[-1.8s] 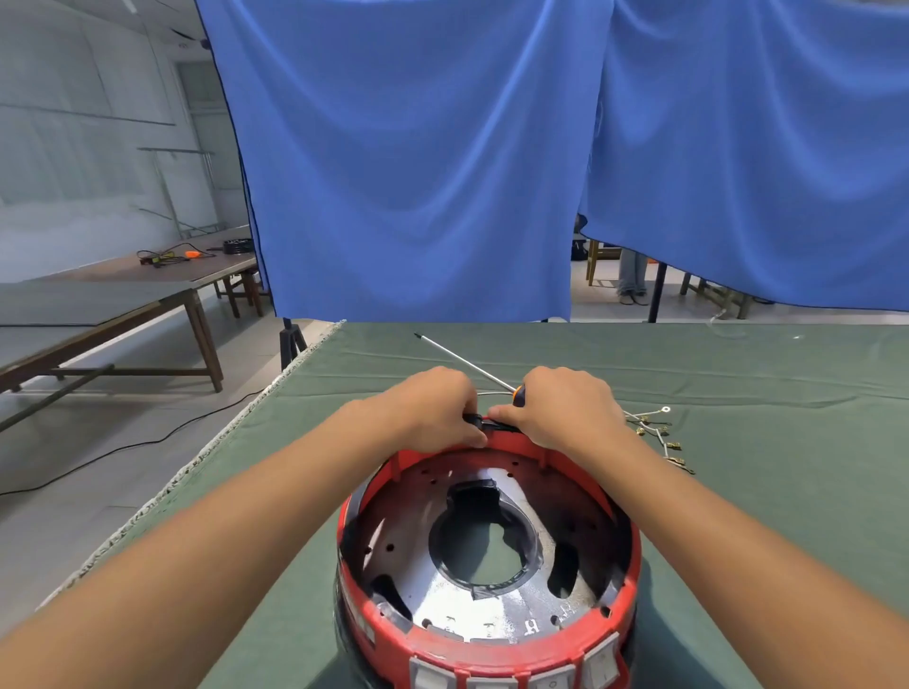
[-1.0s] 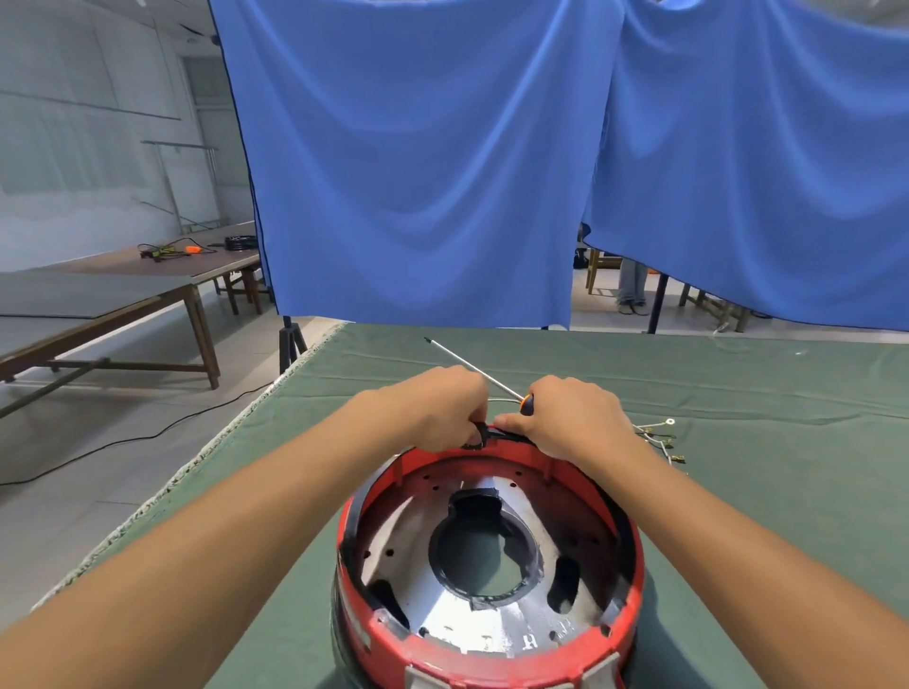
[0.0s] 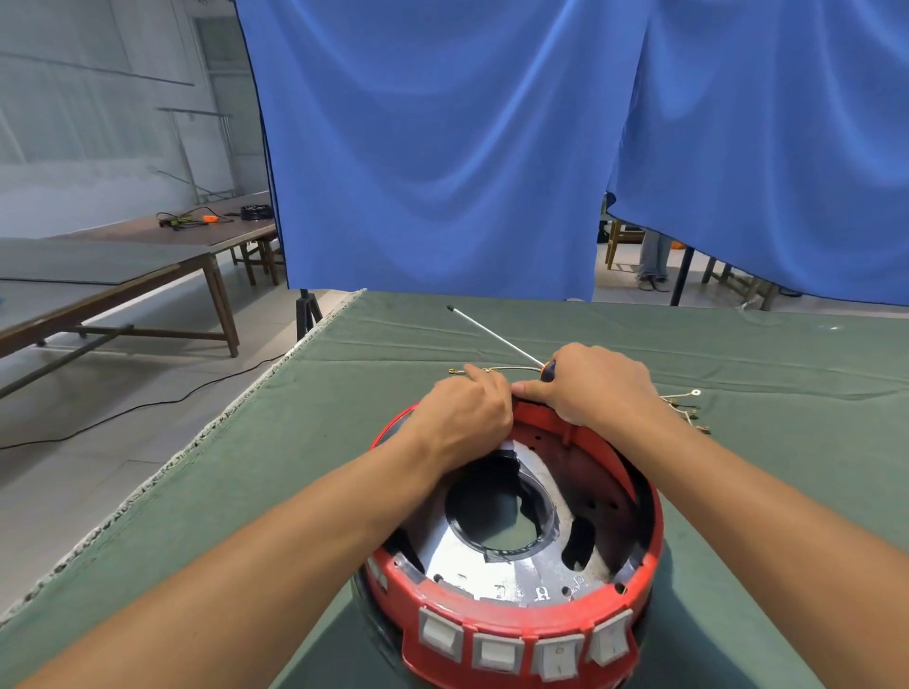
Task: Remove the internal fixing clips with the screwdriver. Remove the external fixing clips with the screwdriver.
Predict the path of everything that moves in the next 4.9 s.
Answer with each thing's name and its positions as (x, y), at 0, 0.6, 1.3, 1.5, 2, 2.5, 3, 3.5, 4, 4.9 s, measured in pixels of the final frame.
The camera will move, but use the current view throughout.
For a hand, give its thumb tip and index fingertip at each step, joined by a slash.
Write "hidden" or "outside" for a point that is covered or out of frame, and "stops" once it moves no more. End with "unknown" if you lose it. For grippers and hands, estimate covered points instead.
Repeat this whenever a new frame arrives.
round red and black appliance base: (508, 540) (500, 531) (505, 525) (505, 525) (505, 525) (506, 520) (484, 488) (482, 468) (478, 414) (451, 379)
screwdriver with black and orange handle: (540, 365) (543, 367) (578, 338) (590, 337) (603, 362) (681, 409) (681, 391) (616, 406) (594, 394) (614, 446)
small black power socket: hidden (498, 382) (515, 346) (533, 360) (551, 386) (625, 408) (613, 413) stops
left hand: (451, 427)/(443, 409) (513, 385)/(491, 365) (519, 343)/(518, 323) (539, 358)/(535, 338) (561, 384)/(555, 360) (535, 396)/(531, 387) (500, 370)/(497, 368) (499, 359)/(510, 366) (539, 427)/(503, 451) (495, 409)/(484, 383)
right hand: (503, 375)/(556, 395) (510, 379)/(562, 400) (530, 335)/(547, 364) (537, 331)/(554, 366) (565, 386)/(573, 395) (643, 419)/(652, 422) (637, 384)/(661, 405) (578, 416)/(599, 424) (570, 374)/(586, 416) (632, 448)/(654, 481)

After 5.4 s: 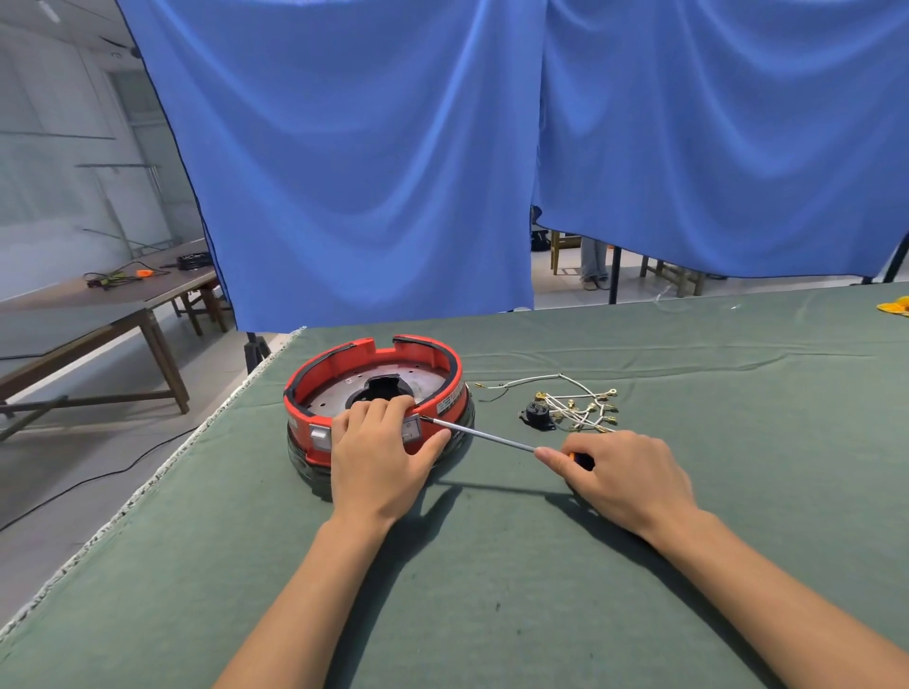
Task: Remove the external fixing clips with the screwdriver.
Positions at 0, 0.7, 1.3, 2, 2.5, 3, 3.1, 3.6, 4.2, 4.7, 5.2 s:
screwdriver with black and orange handle: (541, 452) (550, 425) (534, 355) (550, 423) (533, 390) (521, 380) (530, 385) (549, 409) (523, 364) (507, 344) (539, 395)
left hand: (441, 426)/(411, 404) (451, 424)/(416, 407) (445, 434)/(416, 418) (440, 435)/(415, 420) (441, 425)/(417, 423) (438, 421)/(420, 425) (438, 422)/(421, 420) (441, 440)/(409, 410) (440, 415)/(413, 420) stops
right hand: (542, 446)/(581, 472) (544, 427)/(583, 432) (515, 370)/(553, 341) (537, 436)/(588, 424) (524, 401)/(560, 382) (516, 393)/(543, 368) (524, 402)/(561, 378) (526, 425)/(587, 408) (504, 389)/(555, 355) (487, 373)/(530, 333) (512, 419)/(569, 394)

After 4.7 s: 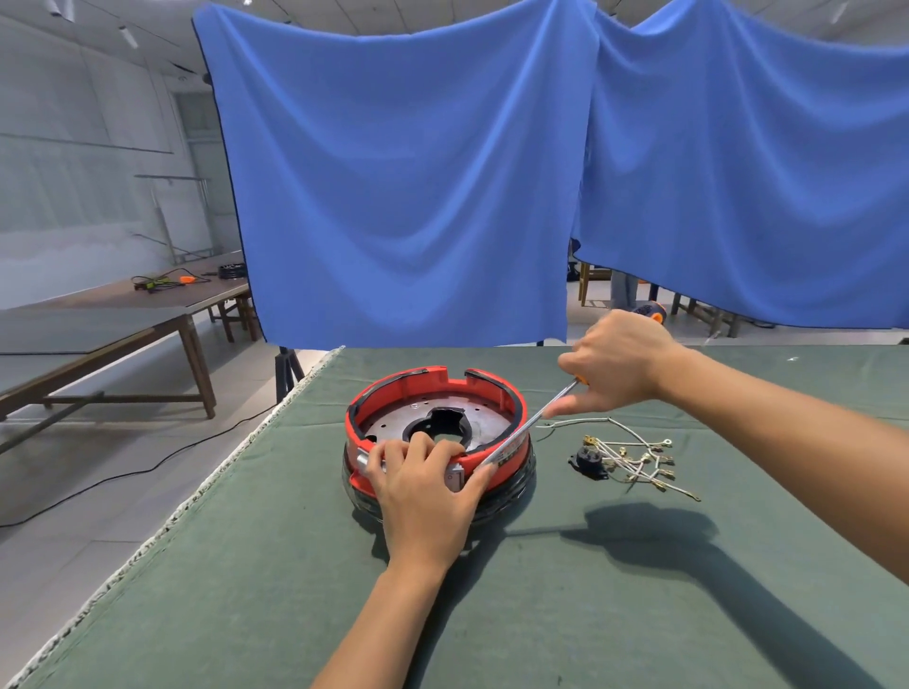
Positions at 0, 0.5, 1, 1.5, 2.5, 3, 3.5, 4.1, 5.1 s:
screwdriver with black and orange handle: (570, 388) (602, 445) (575, 406) (600, 450) (562, 417) (622, 412) (572, 399) (499, 343) (452, 328)
left hand: (490, 459)/(463, 458) (494, 475)/(460, 457) (494, 464)/(462, 463) (499, 474)/(461, 455) (494, 473)/(464, 462) (472, 453)/(455, 449) (466, 463)/(444, 455) (443, 440)/(452, 466) (414, 431)/(452, 453)
right hand: (551, 419)/(591, 377) (578, 471)/(631, 445) (543, 424)/(605, 399) (566, 457)/(643, 451) (531, 436)/(592, 413) (594, 441)/(654, 412) (544, 362)/(615, 373) (479, 308)/(519, 303) (438, 298)/(471, 293)

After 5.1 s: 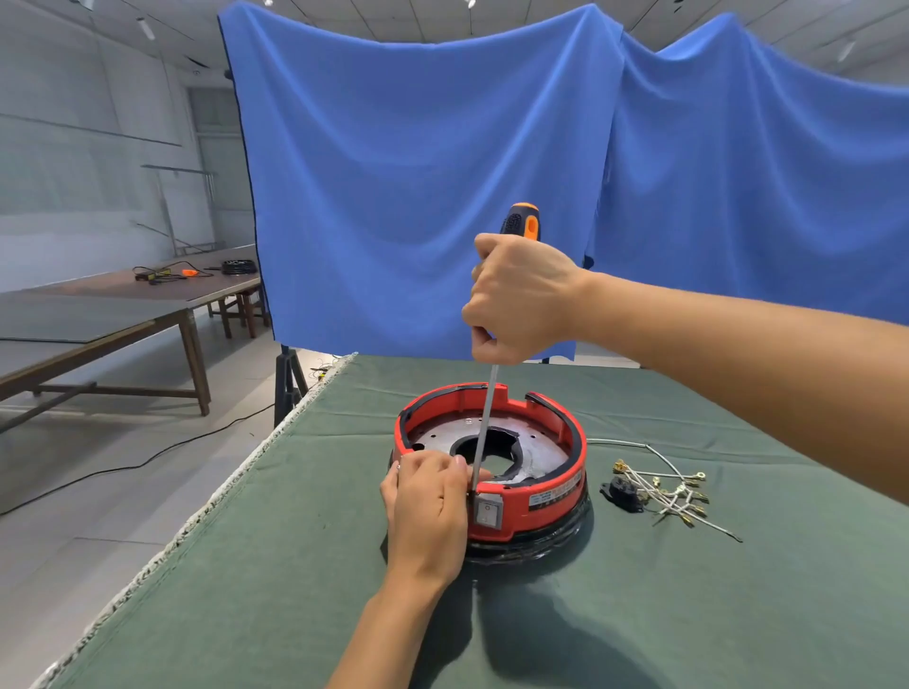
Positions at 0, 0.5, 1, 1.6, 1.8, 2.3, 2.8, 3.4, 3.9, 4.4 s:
screwdriver with black and orange handle: (498, 348) (521, 342) (516, 344) (505, 344) (502, 352) (519, 361) (489, 382) (499, 366) (494, 373) (533, 352)
left hand: (454, 456)/(487, 479) (470, 465)/(492, 484) (458, 462)/(485, 482) (455, 459)/(478, 478) (456, 466)/(478, 481) (454, 466)/(477, 484) (456, 468)/(474, 492) (462, 460)/(479, 483) (469, 464)/(479, 498) (470, 465)/(496, 476)
right hand: (486, 316)/(520, 313) (503, 310)/(545, 305) (498, 311)/(539, 303) (491, 314)/(522, 304) (485, 320)/(515, 306) (506, 317)/(543, 316) (463, 357)/(500, 344) (480, 338)/(508, 336) (471, 348)/(490, 347) (512, 313)/(549, 311)

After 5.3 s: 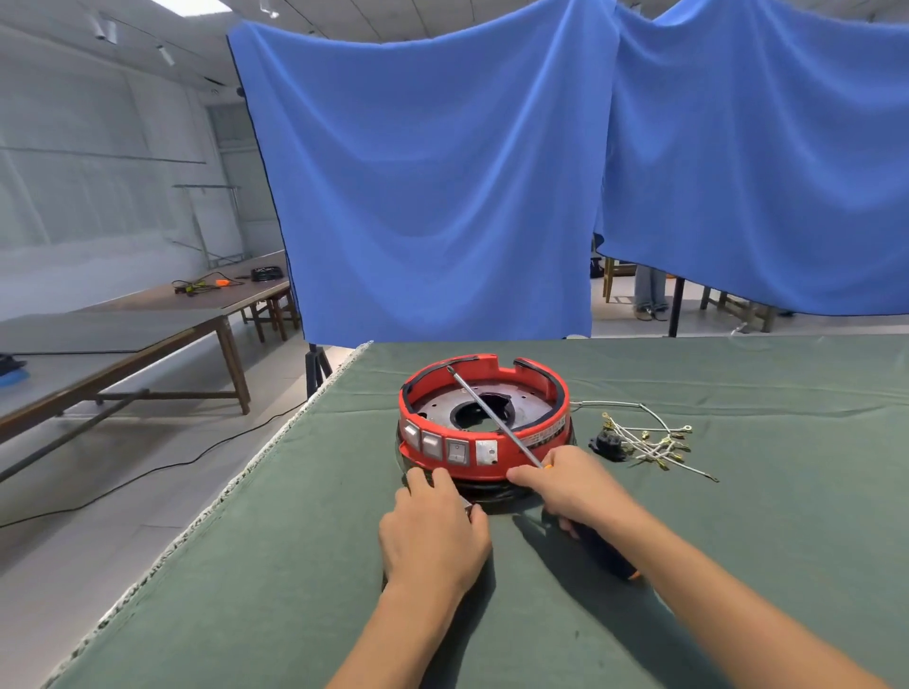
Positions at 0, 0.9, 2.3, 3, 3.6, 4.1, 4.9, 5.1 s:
round red and black appliance base: (486, 425) (486, 425) (468, 423) (448, 420) stops
screwdriver with black and orange handle: (540, 467) (607, 412) (588, 411) (590, 465) (605, 482) (601, 480) (580, 406) (575, 395)
gray square switch cap: hidden (552, 431) hidden (589, 422) stops
left hand: (476, 489)/(448, 476) (568, 444)/(558, 407) (441, 473)/(443, 422) (476, 454)/(458, 425) (476, 440)/(455, 417) (493, 430)/(468, 418) (485, 430)/(470, 426) (485, 430)/(474, 431)
right hand: (505, 469)/(542, 491) (554, 426)/(567, 447) (576, 420)/(570, 429) (594, 461)/(613, 479) (583, 468)/(616, 496) (580, 467)/(616, 490) (570, 414)/(601, 404) (558, 400)/(598, 389)

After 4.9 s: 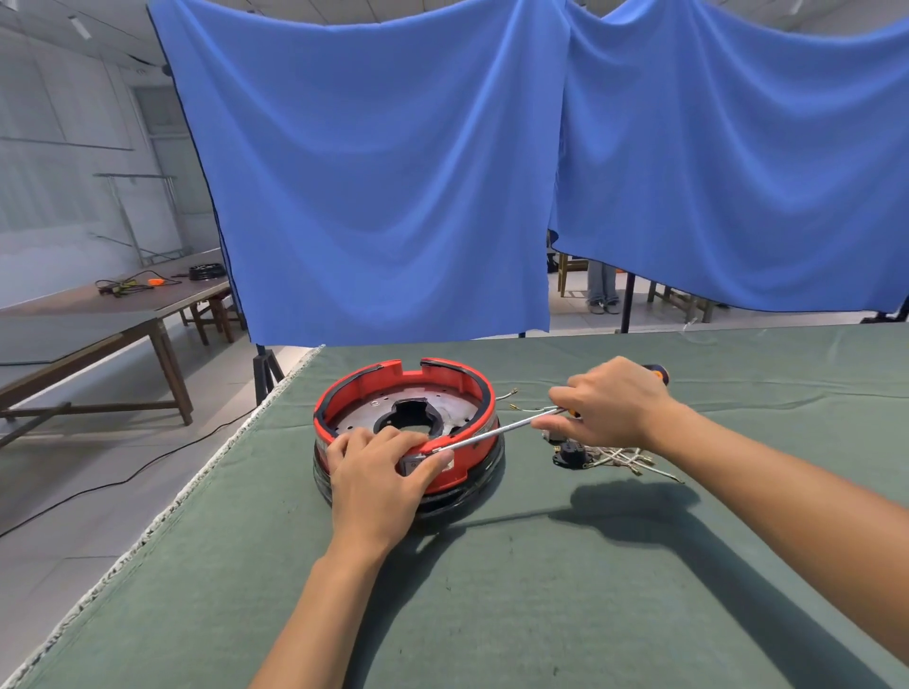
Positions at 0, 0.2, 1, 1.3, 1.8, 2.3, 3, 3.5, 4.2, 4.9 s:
screwdriver with black and orange handle: (548, 413) (542, 402) (573, 463) (575, 462) (550, 404) (502, 384) (575, 436) (558, 410) (547, 392) (543, 398)
left hand: (449, 446)/(433, 440) (449, 447)/(437, 446) (436, 462)/(431, 427) (423, 454)/(431, 424) (425, 452)/(435, 432) (428, 450)/(437, 430) (419, 447)/(437, 423) stops
right hand: (539, 424)/(568, 409) (525, 408)/(565, 393) (548, 473)/(597, 461) (558, 475)/(593, 456) (539, 422)/(565, 396) (497, 337)/(539, 357) (563, 392)/(593, 422) (547, 365)/(580, 392) (544, 345)/(583, 382) (532, 355)/(573, 387)

